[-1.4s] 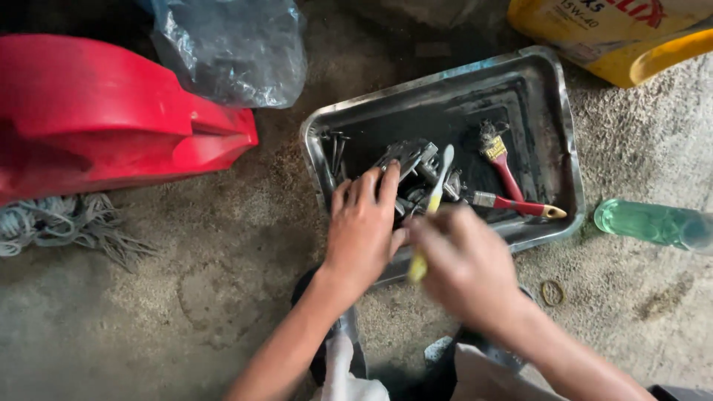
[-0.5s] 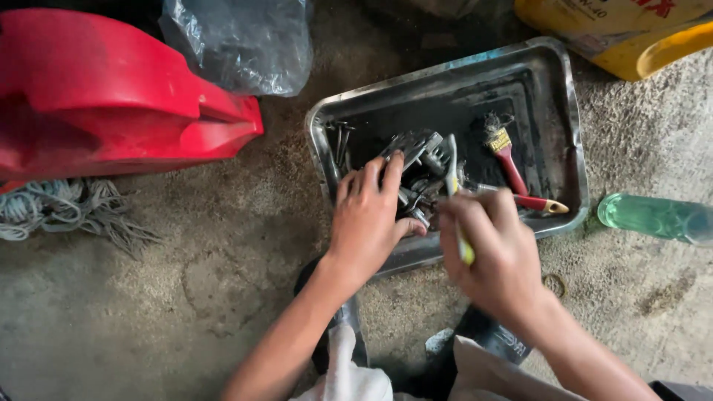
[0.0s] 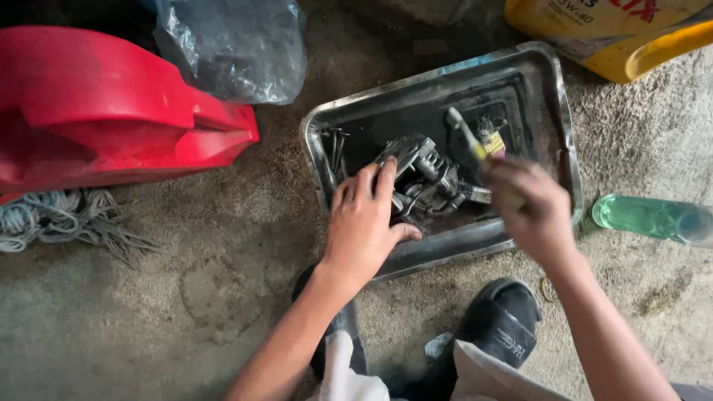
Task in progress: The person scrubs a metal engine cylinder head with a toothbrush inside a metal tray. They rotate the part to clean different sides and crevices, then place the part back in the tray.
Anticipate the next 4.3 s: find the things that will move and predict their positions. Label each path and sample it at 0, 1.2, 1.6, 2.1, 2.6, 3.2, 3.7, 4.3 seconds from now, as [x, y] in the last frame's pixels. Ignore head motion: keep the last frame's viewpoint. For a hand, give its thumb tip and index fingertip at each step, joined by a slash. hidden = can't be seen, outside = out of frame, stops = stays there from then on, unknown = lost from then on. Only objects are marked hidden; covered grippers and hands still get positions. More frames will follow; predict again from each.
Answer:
yellow and white toothbrush: [480, 153] [466, 186] [449, 193] [440, 194] [446, 196] [440, 226] [433, 218] [434, 187]
right hand: [495, 188]/[489, 170] [473, 208]/[484, 198] [443, 223]/[452, 211] [431, 235]/[429, 216] [437, 229]/[437, 213] [424, 268]/[424, 246] [428, 264]/[414, 246] [430, 233]/[427, 218]

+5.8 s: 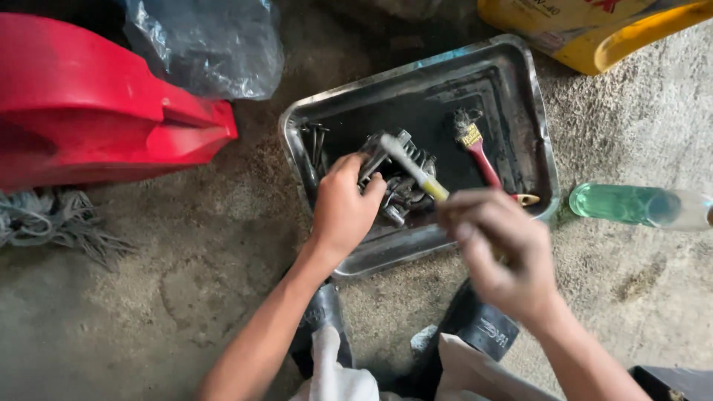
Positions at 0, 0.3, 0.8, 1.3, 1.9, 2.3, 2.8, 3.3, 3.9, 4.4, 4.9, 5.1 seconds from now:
metal engine cylinder head: [390, 176] [383, 159] [377, 174] [377, 192] [379, 188] [385, 185] [390, 187] [385, 189] [390, 185] [390, 185] [392, 186] [395, 193]
yellow and white toothbrush: [435, 189] [442, 179] [435, 254] [434, 265] [437, 259] [437, 247] [434, 258] [428, 254] [441, 274] [468, 218] [445, 235] [434, 228]
left hand: [376, 173]/[371, 157] [371, 165]/[359, 138] [382, 216]/[385, 191] [388, 238]/[345, 157] [394, 234]/[333, 161] [394, 241]/[336, 165] [401, 243]/[338, 172] [395, 241]/[333, 174] [388, 223]/[387, 211] [328, 148]/[313, 155] [372, 172]/[353, 177] [376, 193]/[357, 197]
right hand: [463, 228]/[455, 228] [474, 225]/[456, 204] [446, 279]/[444, 259] [448, 290]/[444, 275] [454, 290]/[451, 275] [450, 274]/[450, 269] [444, 270]/[434, 259] [444, 268]/[432, 259] [460, 282]/[440, 272] [470, 235]/[475, 222] [460, 272]/[452, 234] [445, 269]/[440, 231]

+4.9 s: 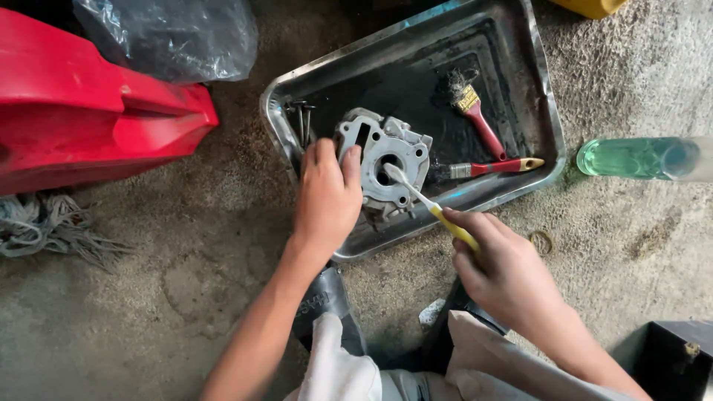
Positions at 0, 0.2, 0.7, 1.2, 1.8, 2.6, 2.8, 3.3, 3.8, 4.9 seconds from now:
yellow and white toothbrush: [438, 213] [426, 205] [423, 213] [433, 201] [452, 200] [440, 229] [426, 225] [428, 212] [423, 215] [415, 219]
left hand: [356, 149]/[338, 156] [363, 172]/[345, 177] [380, 177]/[344, 184] [385, 173]/[350, 188] [386, 175]/[349, 187] [388, 177]/[348, 188] [389, 177]/[350, 188] [390, 175]/[350, 187] [387, 174]/[349, 183] [382, 176]/[348, 187]
right hand: [456, 251]/[445, 211] [440, 248]/[434, 208] [441, 236]/[424, 209] [447, 241]/[439, 200] [466, 215]/[468, 211] [453, 222]/[441, 225] [426, 226]/[427, 234] [440, 217]/[419, 206] [431, 228]/[426, 215] [421, 232]/[424, 228]

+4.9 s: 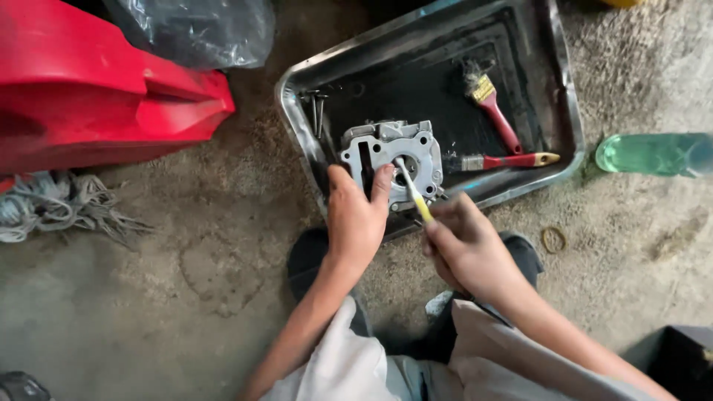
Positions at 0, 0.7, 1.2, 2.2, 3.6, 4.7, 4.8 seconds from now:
yellow and white toothbrush: [423, 211] [426, 216] [410, 218] [409, 187] [414, 181] [423, 192] [395, 214]
left hand: [390, 167]/[355, 178] [382, 167]/[353, 177] [376, 170]/[351, 182] [357, 170]/[349, 177] [349, 169]/[349, 178] [325, 173]/[341, 166] [332, 169]/[348, 172]
right hand: [429, 224]/[432, 220] [434, 232]/[433, 224] [418, 218]/[401, 224] [425, 203]/[412, 218] [427, 201]/[424, 213] [436, 211]/[431, 228] [411, 233]/[408, 249]

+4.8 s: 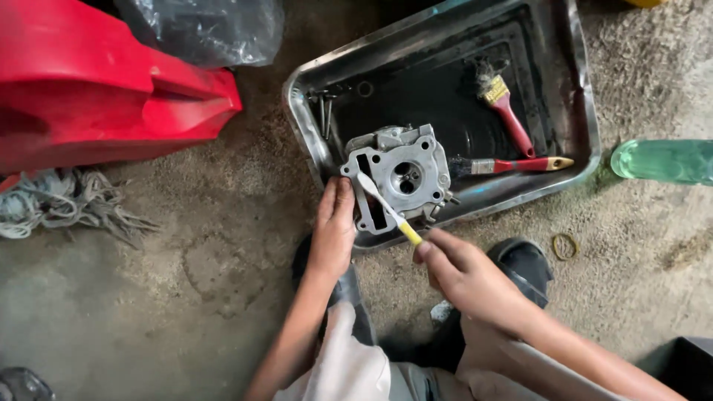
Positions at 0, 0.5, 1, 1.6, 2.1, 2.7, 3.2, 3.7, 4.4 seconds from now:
yellow and white toothbrush: [407, 229] [429, 218] [437, 219] [450, 229] [455, 248] [461, 238] [486, 208] [503, 198] [452, 245]
left hand: [346, 182]/[361, 185] [350, 179]/[365, 183] [359, 181]/[360, 189] [357, 185]/[363, 190] [363, 198]/[374, 201] [364, 195]/[375, 201] [362, 198]/[374, 199] [347, 199]/[363, 190] [360, 202]/[367, 188]
right hand: [422, 250]/[419, 266] [452, 222]/[447, 216] [461, 223]/[457, 226] [473, 233]/[468, 244] [476, 259]/[469, 271] [480, 248]/[476, 260] [498, 221]/[491, 231] [527, 220]/[515, 208] [476, 256]/[469, 249]

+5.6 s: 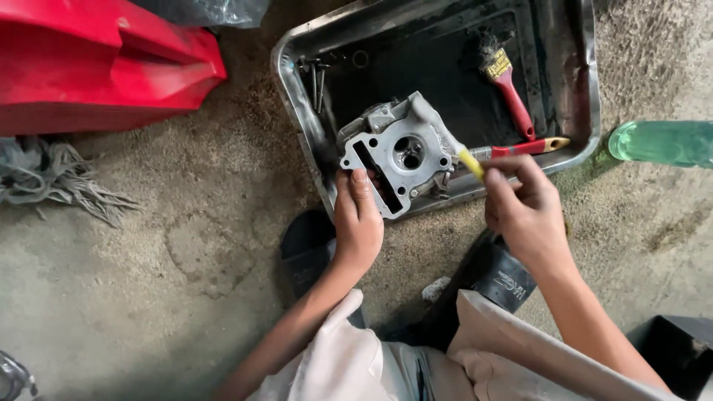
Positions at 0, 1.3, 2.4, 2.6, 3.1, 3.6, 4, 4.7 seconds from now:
metal engine cylinder head: [397, 155] [377, 265] [386, 222] [383, 215] [383, 213] [385, 190] [383, 186] [383, 199]
yellow and white toothbrush: [468, 160] [430, 242] [430, 198] [436, 177] [444, 186] [400, 168] [414, 160] [460, 166]
left hand: [361, 175]/[367, 173] [361, 283]/[331, 255] [360, 252]/[340, 193] [359, 243]/[332, 185] [358, 242]/[329, 188] [354, 223]/[337, 155] [351, 217]/[339, 169] [353, 226]/[332, 174]
right hand: [489, 176]/[482, 170] [440, 259]/[413, 234] [455, 214]/[432, 191] [445, 200]/[423, 179] [463, 209]/[432, 186] [429, 183]/[398, 153] [432, 184]/[403, 150] [480, 194]/[450, 160]

